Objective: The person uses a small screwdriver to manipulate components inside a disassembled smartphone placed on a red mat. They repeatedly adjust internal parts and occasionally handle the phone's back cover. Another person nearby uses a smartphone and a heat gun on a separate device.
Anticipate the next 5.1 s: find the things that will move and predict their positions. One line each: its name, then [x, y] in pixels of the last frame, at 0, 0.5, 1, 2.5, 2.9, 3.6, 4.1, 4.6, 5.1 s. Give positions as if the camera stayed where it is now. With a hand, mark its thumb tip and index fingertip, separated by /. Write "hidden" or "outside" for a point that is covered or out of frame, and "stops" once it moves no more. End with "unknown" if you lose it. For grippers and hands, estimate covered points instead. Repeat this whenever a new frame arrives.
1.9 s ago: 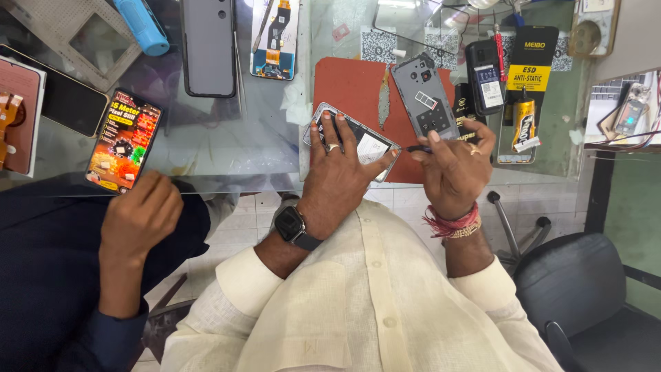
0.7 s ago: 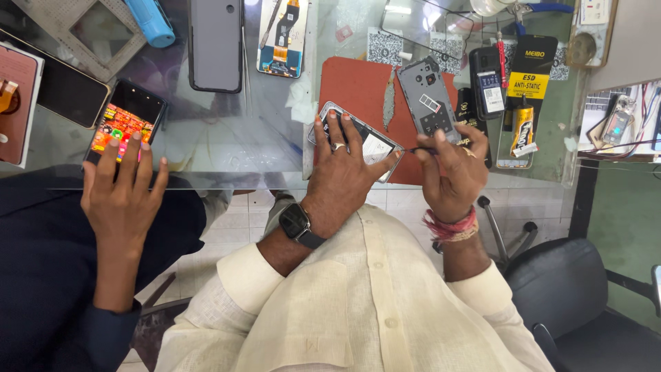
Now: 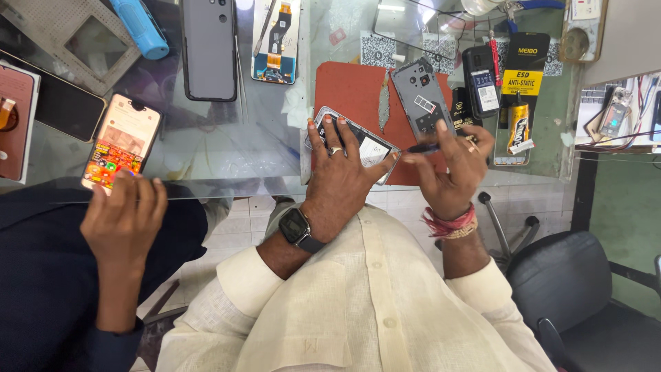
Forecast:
small dark screwdriver: [429, 147] [429, 152] [432, 148] [433, 153] [434, 154] [424, 154] [455, 148] [480, 139] [480, 138]
left hand: [368, 168]/[398, 149] [368, 168]/[395, 152] [371, 179]/[396, 154] [367, 182]/[390, 162] [368, 201]/[391, 166] [350, 194]/[335, 144] [333, 175]/[326, 136] [345, 181]/[341, 147] [345, 181]/[325, 139]
right hand: [408, 152]/[439, 124] [404, 152]/[429, 128] [427, 146]/[430, 128] [418, 151]/[432, 136] [412, 154]/[435, 133] [409, 154]/[431, 139] [439, 148]/[488, 131] [460, 135]/[515, 124] [461, 134]/[514, 123]

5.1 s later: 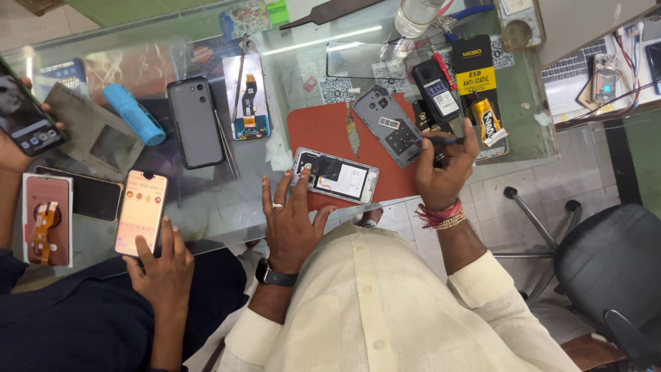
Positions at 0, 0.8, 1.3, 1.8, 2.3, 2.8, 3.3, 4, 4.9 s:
small dark screwdriver: [444, 141] [450, 143] [441, 150] [418, 166] [405, 177] [403, 178] [387, 188] [382, 183] [380, 189]
left hand: [333, 208]/[305, 175] [331, 207]/[303, 174] [336, 209]/[312, 175] [353, 223]/[346, 192] [364, 228]/[364, 198] [363, 229]/[364, 197] [365, 222]/[364, 197] [364, 224]/[365, 195] [364, 221]/[368, 193]
right hand: [428, 141]/[468, 120] [432, 142]/[478, 120] [425, 154]/[474, 126] [407, 168]/[446, 138] [390, 184]/[418, 156] [389, 184]/[414, 158] [380, 190]/[387, 176] [372, 196]/[375, 170] [375, 194]/[371, 176]

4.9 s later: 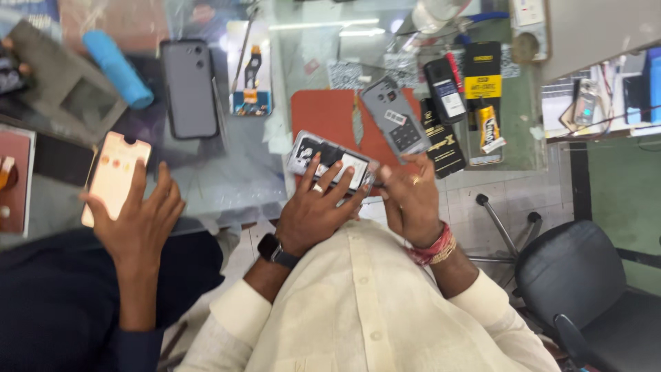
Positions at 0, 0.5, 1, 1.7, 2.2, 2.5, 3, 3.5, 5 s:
small dark screwdriver: [386, 183] [386, 193] [383, 188] [379, 185] [385, 185] [441, 148] [439, 150] [384, 149] [344, 129]
left hand: [361, 214]/[368, 186] [360, 216]/[367, 187] [358, 209]/[366, 189] [359, 214]/[366, 190] [361, 217]/[368, 189] [359, 215]/[365, 189] [360, 224]/[363, 192] [311, 209]/[302, 192] [304, 183]/[296, 159]
right hand: [379, 188]/[380, 169] [374, 196]/[380, 174] [374, 190]/[385, 171] [373, 189]/[380, 170] [375, 189]/[392, 171] [424, 152]/[469, 133] [421, 149]/[465, 132] [365, 156]/[400, 121] [320, 137]/[350, 97]

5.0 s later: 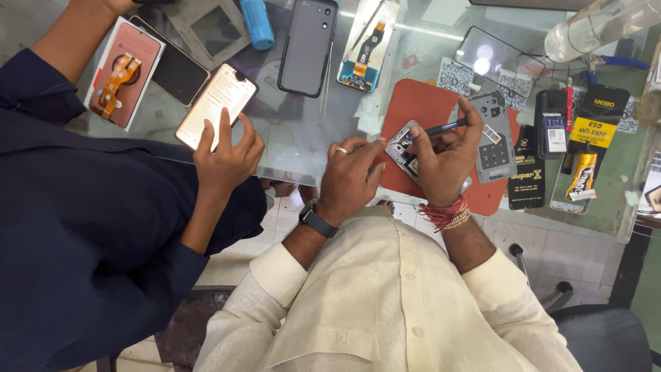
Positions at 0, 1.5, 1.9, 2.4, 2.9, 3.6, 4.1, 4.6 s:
small dark screwdriver: [442, 128] [411, 144] [426, 140] [418, 137] [420, 139] [425, 143] [488, 159] [539, 173]
left hand: [382, 167]/[385, 142] [406, 188]/[409, 169] [409, 204]/[414, 177] [409, 203]/[415, 184] [407, 211]/[412, 184] [408, 213]/[415, 188] [411, 208]/[418, 185] [423, 207]/[423, 170]
right hand: [414, 129]/[461, 99] [408, 146]/[410, 121] [399, 145]/[403, 123] [401, 144]/[405, 123] [406, 145]/[407, 118] [403, 143]/[406, 120] [401, 150]/[414, 115] [518, 168]/[581, 163]

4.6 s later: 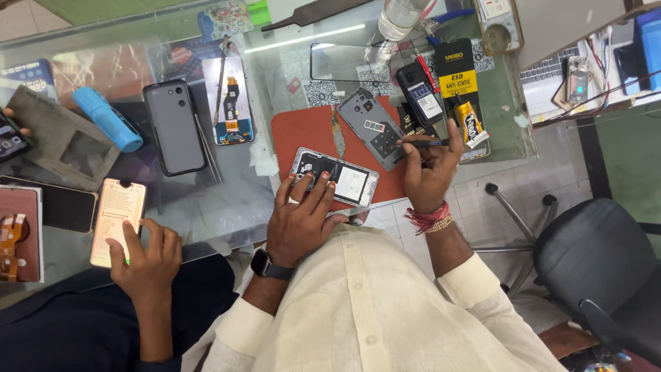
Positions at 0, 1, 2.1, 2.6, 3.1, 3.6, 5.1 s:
small dark screwdriver: [426, 143] [372, 139] [330, 135] [329, 138] [323, 140] [322, 140] [295, 162]
left hand: [346, 218]/[331, 186] [278, 192]/[278, 177] [284, 190]/[280, 174] [288, 190]/[280, 172] [288, 191]/[279, 172] [292, 193]/[285, 172] [289, 171]/[289, 170]
right hand: [409, 145]/[450, 121] [351, 148]/[387, 112] [310, 144]/[333, 100] [309, 146]/[333, 102] [304, 148]/[326, 104] [303, 149]/[325, 104] [290, 169]/[275, 150]

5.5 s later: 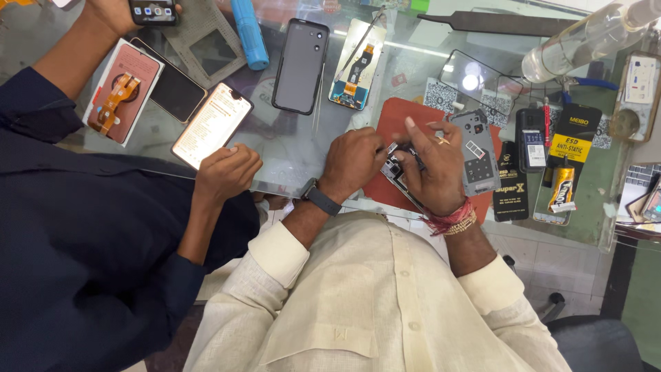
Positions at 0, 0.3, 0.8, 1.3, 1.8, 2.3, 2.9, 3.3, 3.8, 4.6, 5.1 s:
small dark screwdriver: [415, 144] [410, 145] [412, 145] [403, 150] [407, 151] [466, 170] [527, 191] [520, 188] [515, 185] [464, 168] [457, 160]
left hand: [386, 150]/[381, 152] [385, 151]/[380, 152] [384, 152]/[383, 151] [389, 150]/[381, 150] [382, 150]/[388, 131] [389, 190]/[384, 185] [418, 216]/[421, 186] [417, 218]/[418, 186] [417, 219]/[418, 187] [411, 223]/[409, 199] [409, 217]/[392, 209]
right hand: [398, 152]/[405, 124] [397, 151]/[400, 124] [403, 151]/[400, 129] [396, 154]/[397, 133] [400, 154]/[403, 133] [392, 154]/[404, 125] [502, 185]/[569, 181] [498, 182]/[560, 180] [494, 180]/[553, 174] [442, 170]/[496, 150] [438, 162]/[476, 144]

